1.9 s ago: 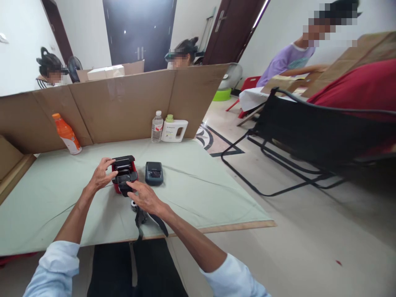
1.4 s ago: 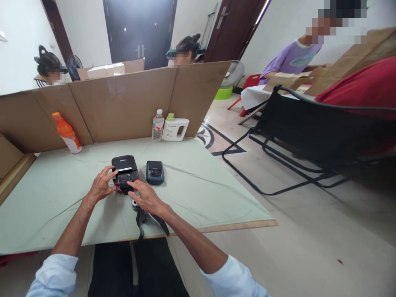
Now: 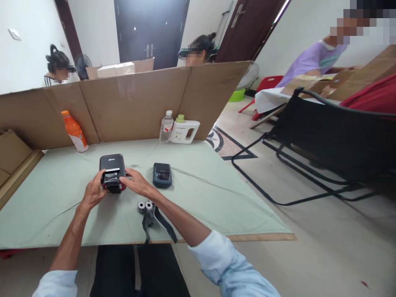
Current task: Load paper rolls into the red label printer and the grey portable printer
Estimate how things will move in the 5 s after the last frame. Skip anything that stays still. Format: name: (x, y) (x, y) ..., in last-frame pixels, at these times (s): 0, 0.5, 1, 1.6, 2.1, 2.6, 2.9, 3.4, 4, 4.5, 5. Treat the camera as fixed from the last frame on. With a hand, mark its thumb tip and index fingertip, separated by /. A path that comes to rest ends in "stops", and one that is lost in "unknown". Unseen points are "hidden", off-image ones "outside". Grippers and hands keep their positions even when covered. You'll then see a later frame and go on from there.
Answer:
red and black label printer: (113, 172) (102, 175) stops
grey portable printer: (162, 175) (162, 175) (161, 172) (134, 178) stops
left hand: (106, 188)/(105, 171) (95, 186)/(97, 170) (149, 182)/(156, 176) (128, 188)/(128, 176) (131, 186)/(127, 173) (129, 183)/(127, 173) (129, 182)/(130, 175) (130, 175)/(130, 175) (128, 182)/(129, 174) (131, 184)/(128, 173) (132, 181)/(127, 172)

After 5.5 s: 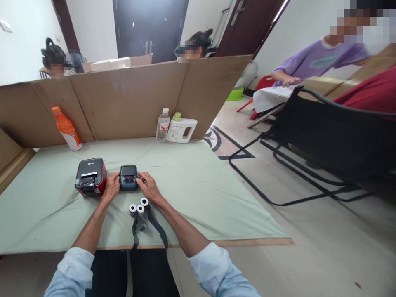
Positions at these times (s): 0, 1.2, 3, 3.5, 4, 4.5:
thin black paper roll: hidden hidden hidden (128, 171) (128, 169) (155, 183)
left hand: (118, 177)/(123, 175) (119, 173)/(120, 173) (123, 158)/(122, 166) (123, 172)/(123, 171) (128, 173)/(126, 171) (150, 183)/(154, 183)
right hand: (136, 179)/(133, 173) (133, 184)/(133, 171) (131, 179)/(129, 172) (131, 171)/(130, 172) (132, 168)/(128, 169) (162, 186)/(160, 188)

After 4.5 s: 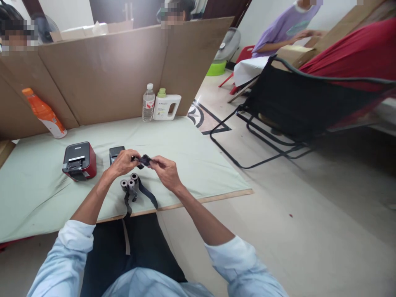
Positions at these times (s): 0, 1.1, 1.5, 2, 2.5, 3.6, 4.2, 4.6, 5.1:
white paper roll: (132, 187) (132, 187) (132, 187) (134, 183) (132, 184) (129, 177) (136, 170) (146, 163) (139, 158)
thin black paper roll: (142, 160) (145, 177) (142, 177) stops
left hand: (138, 162)/(141, 161) (125, 185)/(128, 173) (121, 187)/(129, 179) (128, 186)/(133, 180) (128, 188)/(133, 182) (126, 180)/(130, 176) (119, 187)/(128, 183) (127, 185)/(132, 180) (114, 159)/(114, 153)
right hand: (149, 161)/(147, 164) (148, 194)/(145, 178) (146, 193)/(142, 182) (147, 188)/(144, 181) (144, 183)/(141, 177) (127, 178)/(124, 175) (137, 167)/(134, 171) (148, 158)/(142, 163) (139, 156)/(137, 156)

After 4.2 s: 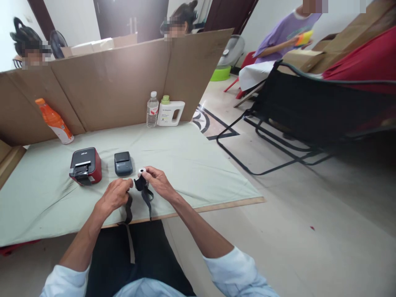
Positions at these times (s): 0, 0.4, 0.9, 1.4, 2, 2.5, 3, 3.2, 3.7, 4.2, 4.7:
white paper roll: (141, 175) (151, 168) (145, 163) (137, 161) (125, 157) (123, 153) (123, 154) (124, 155) stops
left hand: (124, 192)/(133, 188) (132, 191)/(137, 185) (119, 164)/(120, 158) (119, 154)/(116, 152) (119, 161)/(123, 155) (122, 157)/(123, 152) (121, 159)/(123, 152) (120, 158)/(124, 153) (117, 158)/(124, 154) (117, 159)/(123, 155) (115, 158)/(120, 152)
right hand: (142, 172)/(139, 176) (154, 163)/(147, 169) (145, 162)/(142, 161) (134, 162)/(134, 161) (124, 158)/(123, 156) (124, 157)/(125, 151) (127, 154)/(127, 151) (127, 156)/(127, 154) (124, 163)/(123, 162) (125, 165)/(122, 164) (126, 167)/(120, 166)

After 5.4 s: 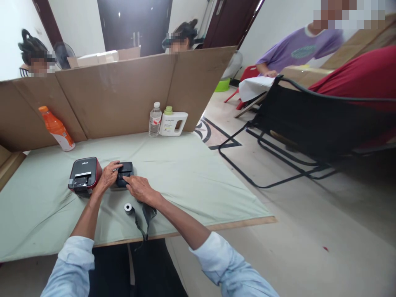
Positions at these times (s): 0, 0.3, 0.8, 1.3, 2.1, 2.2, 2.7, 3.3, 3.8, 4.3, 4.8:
red and black label printer: (85, 177) (85, 177) (85, 177) (85, 177) (85, 177) (85, 177) (85, 177) (107, 173) (116, 174) stops
grey portable printer: (124, 174) (124, 174) (124, 175) (124, 175) (148, 170) (148, 170) (147, 174) stops
left hand: (116, 172)/(124, 167) (117, 176)/(124, 167) (118, 184)/(123, 169) (118, 188)/(123, 168) (143, 182)/(148, 163) (141, 181)/(146, 164) (71, 174)/(63, 167) (102, 183)/(99, 171) (108, 182)/(107, 173) (105, 178)/(107, 173) (107, 177)/(109, 170)
right hand: (128, 185)/(123, 179) (129, 186)/(123, 180) (132, 186)/(127, 178) (131, 180)/(131, 170) (155, 174)/(153, 167) (155, 175)/(154, 167) (130, 183)/(126, 176) (112, 189)/(110, 175) (127, 188)/(122, 177) (123, 189)/(123, 185) (120, 191)/(121, 187)

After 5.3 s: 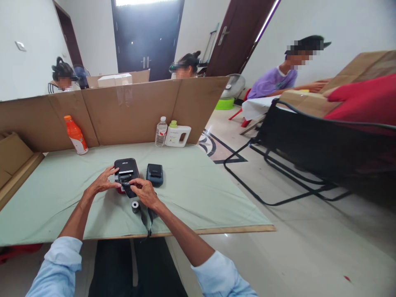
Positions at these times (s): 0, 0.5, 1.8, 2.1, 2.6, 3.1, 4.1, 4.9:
paper roll with dark tail: (136, 207) (136, 207) (136, 207) (136, 207) (136, 207) (136, 207) hidden (127, 213)
paper roll with dark tail: hidden hidden (126, 172) (126, 172) (125, 171) (141, 169) (157, 193) (152, 197)
left hand: (120, 186)/(120, 170) (121, 185)/(120, 177) (116, 176)/(118, 173) (113, 169)/(118, 159) (127, 172)/(126, 168) (139, 172)/(142, 169) (148, 198)/(156, 190) (123, 214)/(133, 206)
right hand: (132, 186)/(128, 184) (134, 184)/(130, 183) (133, 186)/(130, 184) (133, 183)/(130, 181) (120, 156)/(120, 157) unknown

